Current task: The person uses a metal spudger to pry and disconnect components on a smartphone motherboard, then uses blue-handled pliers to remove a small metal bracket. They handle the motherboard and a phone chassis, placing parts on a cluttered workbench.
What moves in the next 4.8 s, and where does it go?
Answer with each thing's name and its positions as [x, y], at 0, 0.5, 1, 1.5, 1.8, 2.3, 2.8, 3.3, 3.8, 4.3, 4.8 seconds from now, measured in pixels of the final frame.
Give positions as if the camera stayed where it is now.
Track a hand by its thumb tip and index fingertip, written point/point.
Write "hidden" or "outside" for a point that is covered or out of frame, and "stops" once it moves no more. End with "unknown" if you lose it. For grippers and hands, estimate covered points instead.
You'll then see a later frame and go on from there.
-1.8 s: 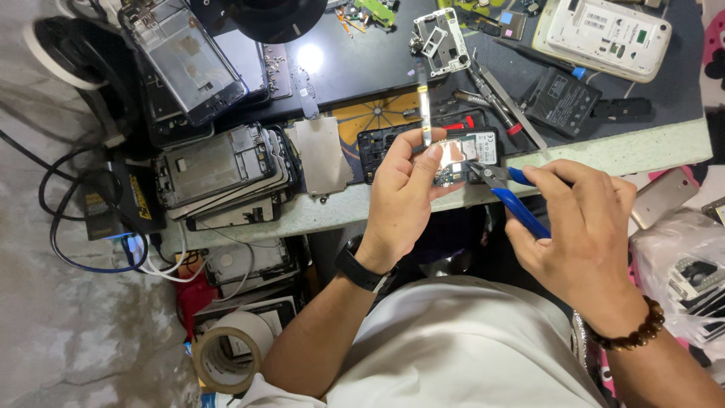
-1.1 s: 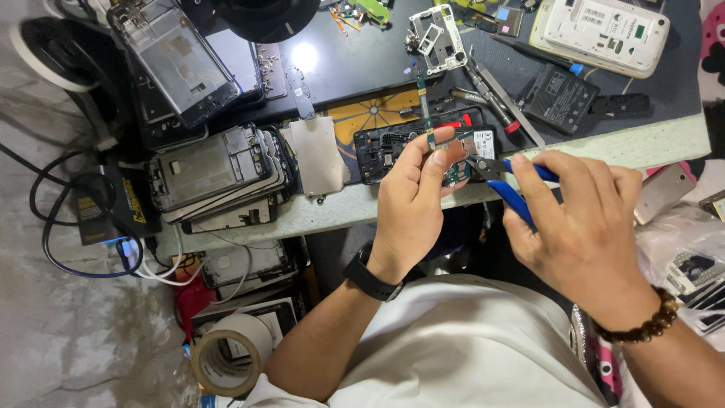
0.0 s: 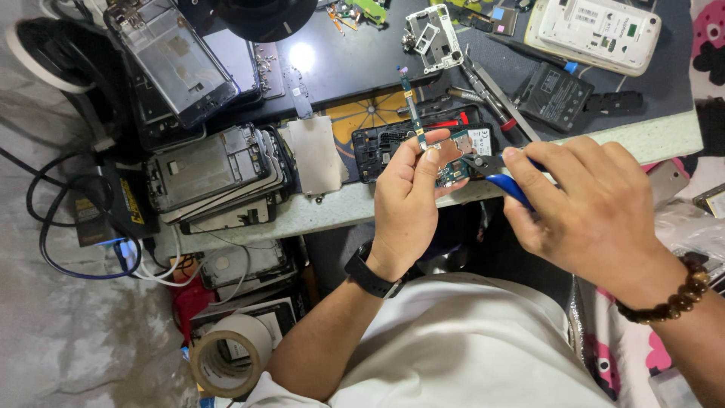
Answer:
green phone motherboard: [452, 160] [450, 159] [453, 164] [454, 168] [457, 171] [475, 185] [469, 183] [469, 143] [451, 137] [461, 137] [463, 155]
blue-handled pliers: [512, 178] [510, 173] [514, 175] [522, 182] [526, 184] [561, 184] [538, 183] [531, 181] [509, 176] [529, 153] [531, 144]
small copper-faced metal shield: [452, 150] [451, 150] [453, 152] [458, 158] [463, 160] [482, 174] [475, 171] [476, 138] [463, 130] [469, 136] [474, 145]
left hand: [433, 151]/[449, 134] [432, 150]/[448, 135] [434, 151]/[450, 138] [437, 152]/[454, 142] [439, 151]/[459, 141] [459, 164]/[480, 151] [458, 153]/[479, 136] [480, 164]/[484, 137] [457, 160]/[464, 144] [450, 156]/[446, 137] [458, 169]/[463, 168]
right hand: [513, 196]/[511, 154] [519, 197]/[510, 152] [524, 196]/[512, 157] [528, 193]/[518, 157] [526, 198]/[520, 163] [548, 198]/[557, 160] [545, 201]/[540, 157] [528, 200]/[536, 169] [502, 188]/[517, 164] [527, 173]/[529, 140] [527, 161]/[533, 150]

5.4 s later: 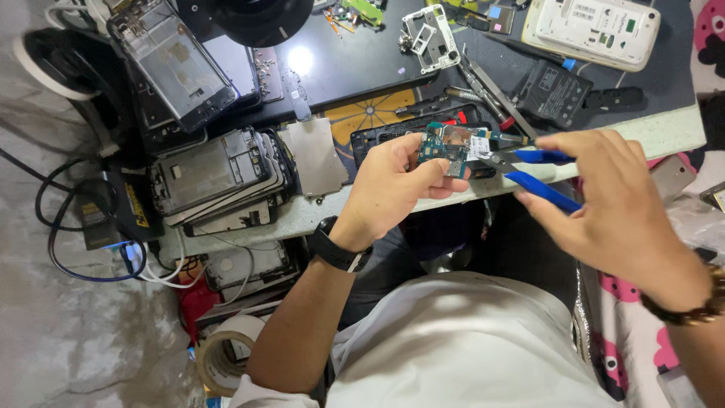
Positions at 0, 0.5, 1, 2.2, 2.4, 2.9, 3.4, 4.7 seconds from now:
green phone motherboard: [446, 150] [452, 152] [453, 143] [452, 131] [456, 138] [457, 144] [458, 146] [489, 147]
blue-handled pliers: [530, 172] [517, 170] [509, 185] [529, 164] [541, 165] [550, 158] [540, 169] [577, 164]
small copper-faced metal shield: [457, 136] [464, 143] [468, 137] [475, 133] [482, 142] [500, 137] hidden [511, 121]
left hand: [442, 163]/[459, 151] [449, 167]/[466, 147] [460, 169]/[462, 137] [461, 147]/[469, 140] [462, 155]/[471, 142] [460, 152]/[473, 149] [460, 155]/[474, 150] [464, 170]/[476, 125]
right hand: [529, 200]/[547, 147] [512, 193]/[526, 146] [504, 192]/[512, 158] [526, 187]/[513, 150] [544, 183]/[523, 151] [560, 177]/[541, 148] [546, 190]/[535, 156] [565, 196]/[593, 131]

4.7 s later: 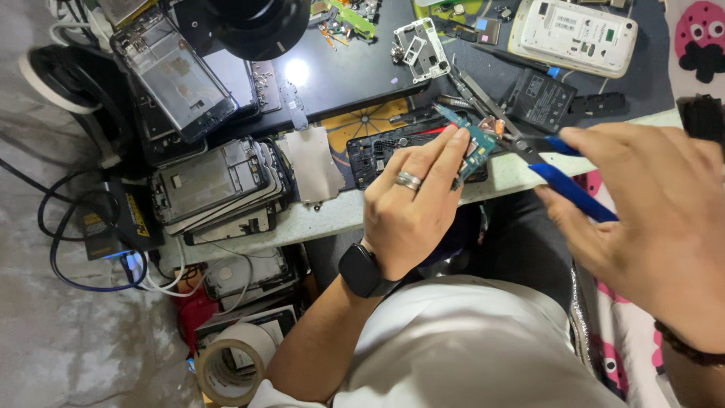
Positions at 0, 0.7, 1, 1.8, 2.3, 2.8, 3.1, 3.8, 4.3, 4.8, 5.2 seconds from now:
green phone motherboard: [473, 151] [436, 153] [364, 104] [346, 155] [367, 161] [373, 157] [379, 155] [402, 142] [431, 139] [452, 162] [461, 164]
blue-handled pliers: [555, 164] [526, 183] [553, 182] [588, 106] [636, 3] [561, 82] [495, 108] [489, 94] stops
small copper-faced metal shield: [493, 126] [480, 139] [504, 137] [550, 73] hidden hidden hidden hidden hidden hidden hidden
left hand: [452, 174]/[460, 131] [447, 152]/[447, 131] [391, 101]/[389, 111] [316, 154]/[341, 152] [349, 158]/[352, 142] [357, 153]/[357, 136] [368, 153]/[365, 134] [390, 144]/[386, 119] [412, 142]/[408, 113] [427, 148]/[436, 128] [438, 153]/[442, 131]
right hand: [546, 196]/[568, 133] [517, 198]/[524, 154] [543, 194]/[557, 156] [576, 122]/[593, 94] [629, 32]/outside [557, 110]/[580, 82] [490, 128]/[503, 97] [474, 134]/[479, 124] [460, 189]/[458, 179] [482, 163]/[475, 157] [479, 155]/[472, 157]

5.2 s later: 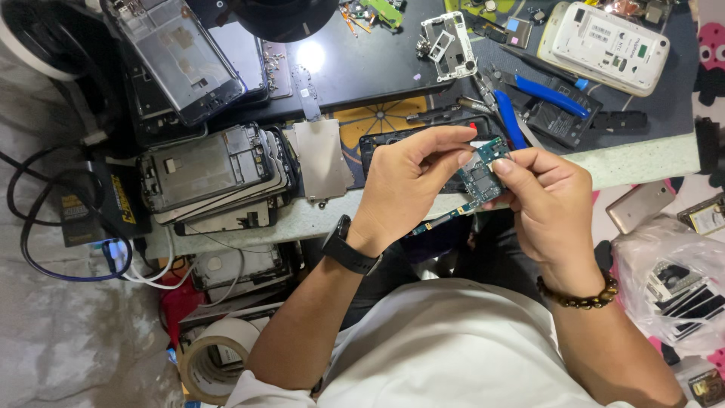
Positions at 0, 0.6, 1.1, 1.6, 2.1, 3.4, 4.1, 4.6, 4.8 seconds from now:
green phone motherboard: [484, 171] [510, 156] [503, 151] [502, 152] [501, 151] [498, 153] [498, 152] [492, 144] [490, 145]
left hand: [463, 158]/[469, 134] [466, 195]/[466, 174] [458, 184]/[458, 173] [457, 183]/[457, 172] [456, 183]/[457, 172] [454, 182]/[455, 172] [454, 183]/[455, 173] [450, 179]/[451, 166] [447, 180]/[448, 167]
right hand: [502, 163]/[494, 163] [527, 152]/[518, 155] [531, 150]/[514, 153] [528, 151]/[513, 154] [526, 150]/[509, 155] stops

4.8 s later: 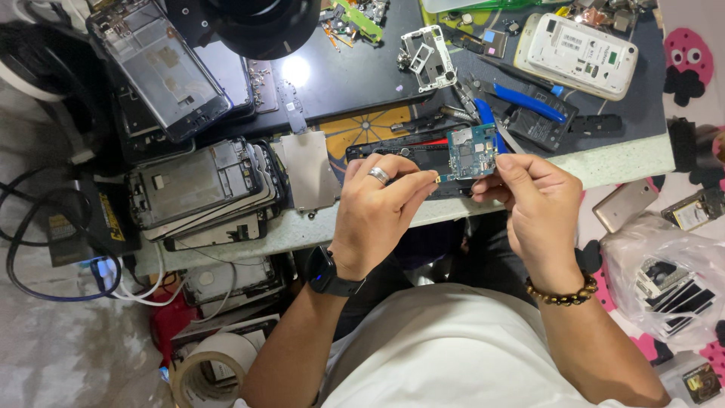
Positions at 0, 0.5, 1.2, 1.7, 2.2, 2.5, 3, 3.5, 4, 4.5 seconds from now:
green phone motherboard: [472, 152] [469, 152] [470, 153] [461, 147] [356, 83] [294, 58] [292, 56] [294, 55] [298, 62] [434, 165]
left hand: [432, 188]/[433, 175] [430, 187]/[428, 176] [423, 188]/[425, 177] [422, 186]/[420, 174] [347, 135]/[340, 130] [288, 97]/[279, 95] [284, 94]/[273, 93] [285, 93]/[274, 91] [294, 100]/[284, 96] [400, 195]/[401, 187]
right hand: [505, 158]/[490, 165] [505, 158]/[488, 165] [496, 165]/[485, 168] [496, 165]/[479, 172] [500, 176]/[489, 177] [519, 175]/[510, 182] [520, 176]/[512, 183] [518, 176]/[512, 182] [518, 178]/[510, 179] [508, 188]/[502, 183]

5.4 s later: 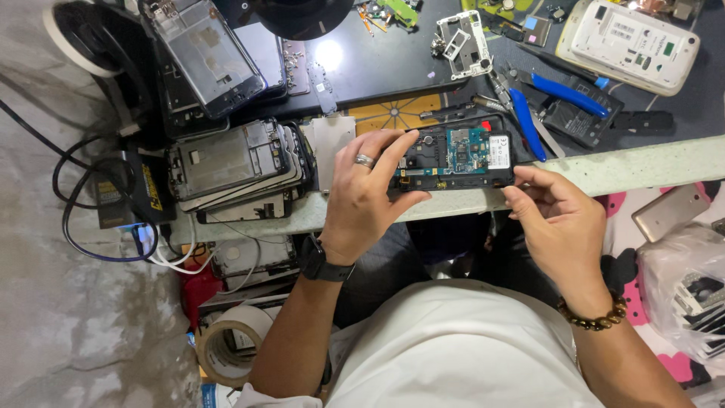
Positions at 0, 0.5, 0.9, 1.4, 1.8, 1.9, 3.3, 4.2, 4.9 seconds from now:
green phone motherboard: [467, 150] [438, 122] [446, 139] [465, 127] stops
black phone chassis with white label: [455, 155] [431, 131] [442, 146] [454, 138] stops
left hand: [425, 200]/[413, 133] [405, 186]/[375, 118] [413, 202]/[397, 137] [418, 184]/[393, 132] [438, 207]/[411, 208] [440, 205]/[411, 207] [456, 200]/[431, 202] [473, 251]/[460, 224] outside/[521, 350]
right hand: [509, 193]/[516, 169] [488, 175]/[499, 138] [489, 183]/[503, 149] [502, 188]/[516, 156] [575, 180]/[567, 186] [564, 174]/[564, 180] [617, 237]/[606, 242] [451, 300]/[449, 251] outside/[441, 381]

